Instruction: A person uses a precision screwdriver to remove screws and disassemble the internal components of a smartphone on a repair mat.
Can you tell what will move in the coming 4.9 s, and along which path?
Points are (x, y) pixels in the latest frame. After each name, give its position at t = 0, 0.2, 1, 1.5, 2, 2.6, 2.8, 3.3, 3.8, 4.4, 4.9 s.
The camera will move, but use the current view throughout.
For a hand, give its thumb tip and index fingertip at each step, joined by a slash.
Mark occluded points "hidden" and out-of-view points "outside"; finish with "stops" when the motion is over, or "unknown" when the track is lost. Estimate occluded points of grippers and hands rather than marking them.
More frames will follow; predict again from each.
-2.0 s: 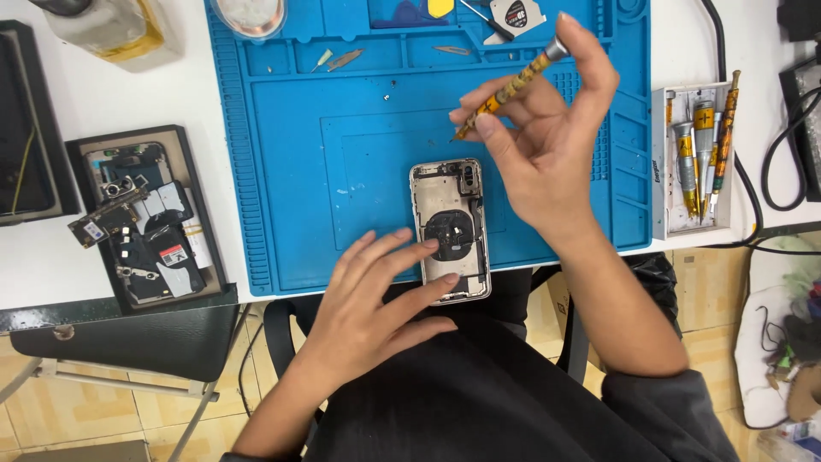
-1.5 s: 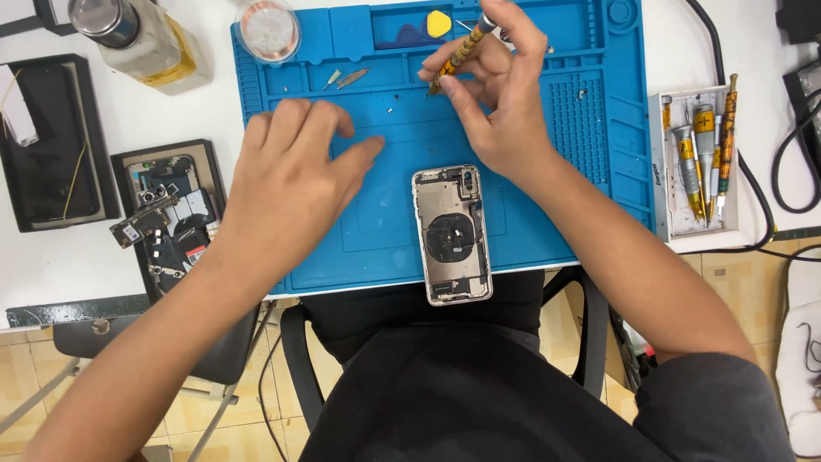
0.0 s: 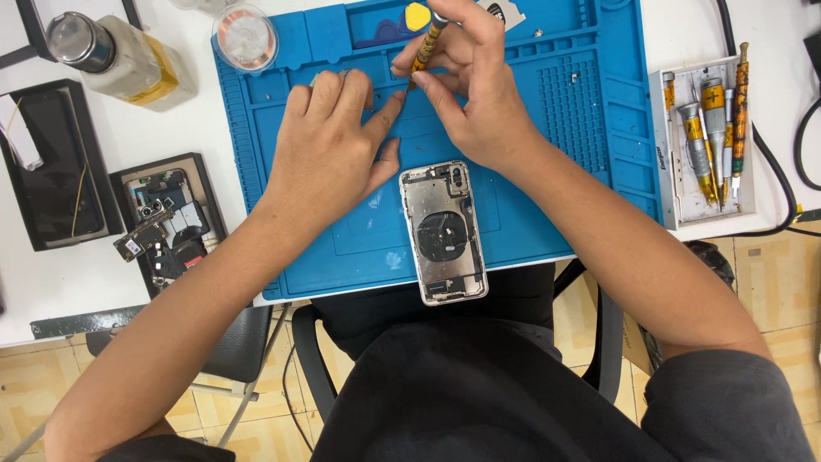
yellow patterned screwdriver: (426, 49) (426, 49) (428, 46) (429, 44) (430, 43) (439, 34) (445, 28) (450, 25) (452, 27) (458, 24) (461, 20)
left hand: (392, 135)/(398, 89) (392, 137)/(400, 88) (396, 135)/(400, 88) (392, 130)/(405, 88) (392, 129)/(404, 86) (395, 129)/(402, 90) (404, 102)/(381, 83) (408, 83)/(397, 78) (401, 83)/(396, 83) (411, 81)/(405, 84) (418, 158)/(411, 142)
right hand: (415, 74)/(434, 7) (414, 74)/(433, 7) (416, 72)/(440, 6) (415, 70)/(442, 2) (416, 66)/outside (422, 59)/outside (423, 56)/outside (429, 50)/outside (433, 46)/outside (437, 43)/outside (461, 25)/outside

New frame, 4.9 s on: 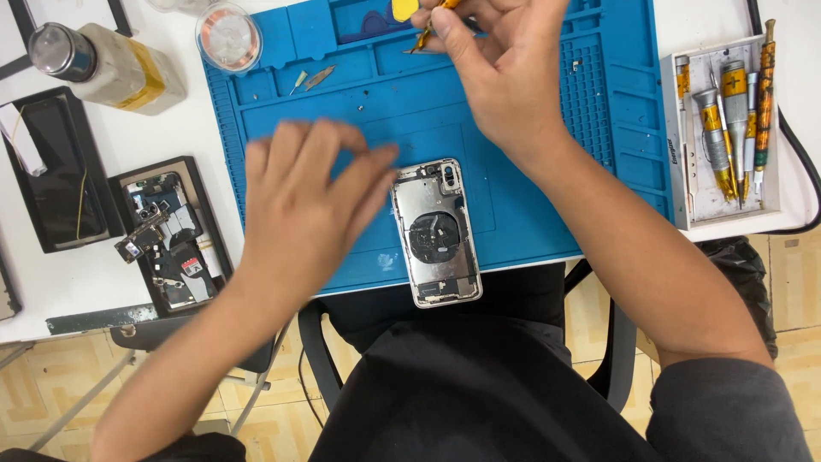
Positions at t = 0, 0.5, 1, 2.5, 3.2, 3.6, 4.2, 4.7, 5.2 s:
yellow patterned screwdriver: (439, 15) (439, 64) (428, 33) (451, 43) (446, 90) (487, 141) (439, 132) (429, 144) (441, 149)
left hand: (398, 164)/(388, 148) (427, 267)/(423, 267) (418, 271)/(420, 270) (433, 270)/(440, 264) (419, 256)/(433, 242) (421, 262)/(434, 245) (416, 269)/(429, 253) (434, 284)/(423, 258) (423, 230)/(419, 220)
right hand: (440, 20)/outside (466, 42)/outside (431, 65)/outside (473, 64)/(515, 18) (448, 120)/(433, 42) (449, 144)/(458, 130) (434, 149)/(440, 102) (421, 168)/(436, 124) (436, 163)/(449, 124)

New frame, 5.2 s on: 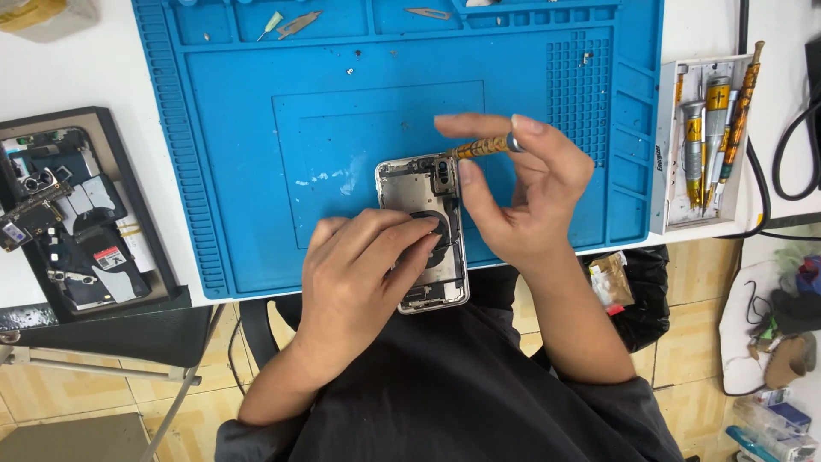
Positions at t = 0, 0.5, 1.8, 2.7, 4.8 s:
opened smartphone housing: (422, 234) (425, 231) (426, 228) (426, 231) (454, 245)
yellow patterned screwdriver: (482, 148) (487, 143) (495, 133) (517, 140) (615, 124)
left hand: (431, 232)/(430, 222) (429, 210)/(431, 204) (432, 191)/(436, 180) (435, 180)/(430, 167) unknown
right hand: (462, 160)/(514, 122) (454, 165)/(523, 119) (473, 146)/(540, 102) (489, 157)/(576, 105) (575, 129)/(714, 88)

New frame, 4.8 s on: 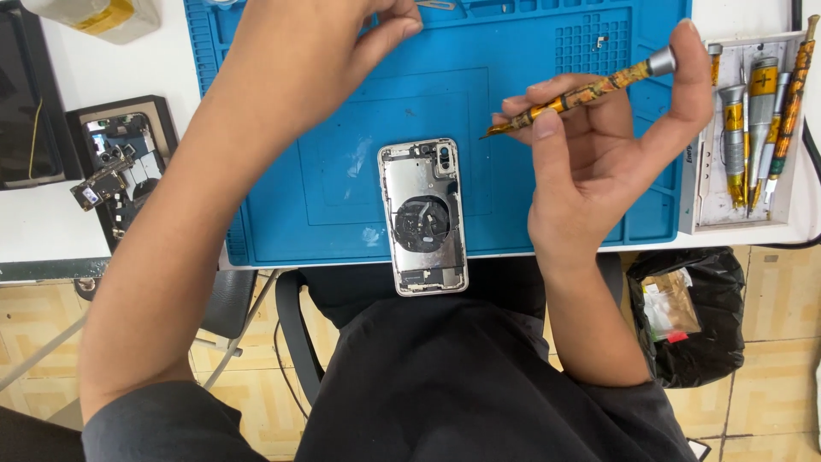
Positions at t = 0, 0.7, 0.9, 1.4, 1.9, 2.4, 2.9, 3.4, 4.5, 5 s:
opened smartphone housing: (422, 218) (418, 178) (412, 171) (411, 171) (411, 165) (412, 174) (412, 167) (423, 163) (431, 298) (347, 291)
yellow patterned screwdriver: (584, 95) (520, 102) (519, 95) (521, 100) (517, 92) (520, 98) (513, 89) (535, 107) (793, 161) (718, 131)
right hand: (549, 104)/(680, 48) (501, 107)/(552, 44) (501, 112)/(552, 49) (508, 118)/(561, 57) (507, 119)/(555, 53) (509, 118)/(561, 55) (504, 117)/(546, 46) (515, 123)/(573, 64) outside/(791, 143) (722, 119)/(759, 133)

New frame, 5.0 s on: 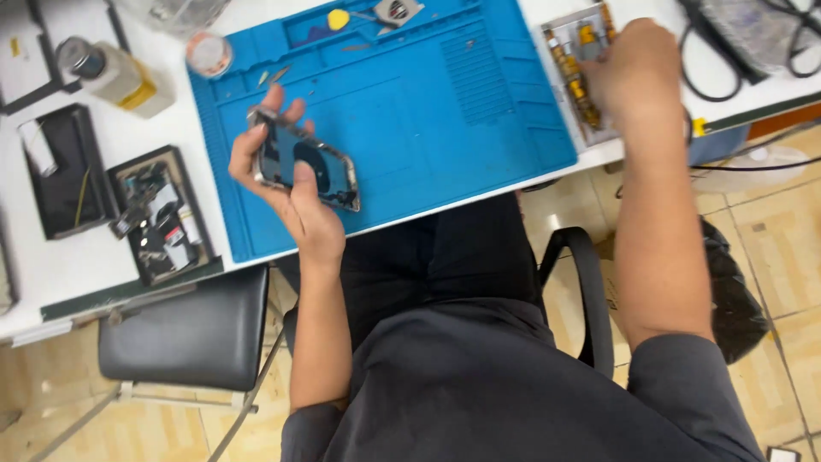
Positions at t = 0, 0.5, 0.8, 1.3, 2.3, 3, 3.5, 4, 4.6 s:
opened smartphone housing: (305, 160) (271, 158) (254, 143) (247, 125) (271, 140) (288, 155) stops
gray screwdriver with yellow cross-marked band: (603, 67) (604, 75) (368, 106) (356, 146) (323, 123) (329, 144) (324, 136) (330, 143) (333, 143)
left hand: (298, 160)/(266, 134) (209, 189)/(257, 131) (206, 183)/(260, 121) (227, 195)/(296, 132) (239, 193)/(316, 134) (264, 216)/(302, 148) (258, 216)/(285, 148) (264, 215)/(269, 140) (260, 213)/(264, 142)
right hand: (580, 65)/(610, 67) (614, 70)/(593, 58) (382, 126)/(362, 69) (369, 163)/(353, 132) (327, 147)/(314, 112) (333, 173)/(320, 154) (328, 152)/(311, 148) (340, 152)/(326, 133) (335, 160)/(333, 126)

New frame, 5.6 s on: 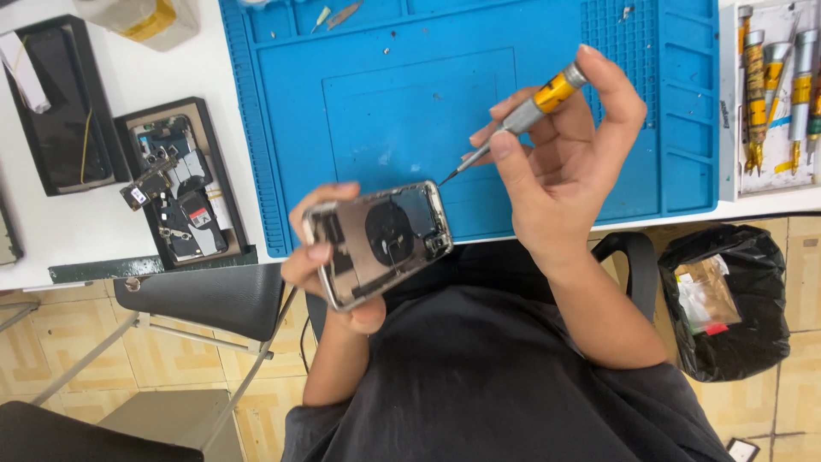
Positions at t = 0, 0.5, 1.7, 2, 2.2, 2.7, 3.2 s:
opened smartphone housing: (381, 243) (434, 259) (464, 196) stops
gray screwdriver with yellow cross-marked band: (522, 117) (592, 99) (576, 105) (587, 98) stops
left hand: (361, 313)/(325, 252) (463, 317)/(418, 300) (458, 164)/(458, 164) (427, 151)/(423, 148) (368, 59)/(359, 47) (388, 15)/(386, 10) (390, 27)/(387, 18)
right hand: (501, 132)/(582, 69) (584, 105)/(682, 53) (564, 112)/(657, 55) (576, 107)/(670, 55) stops

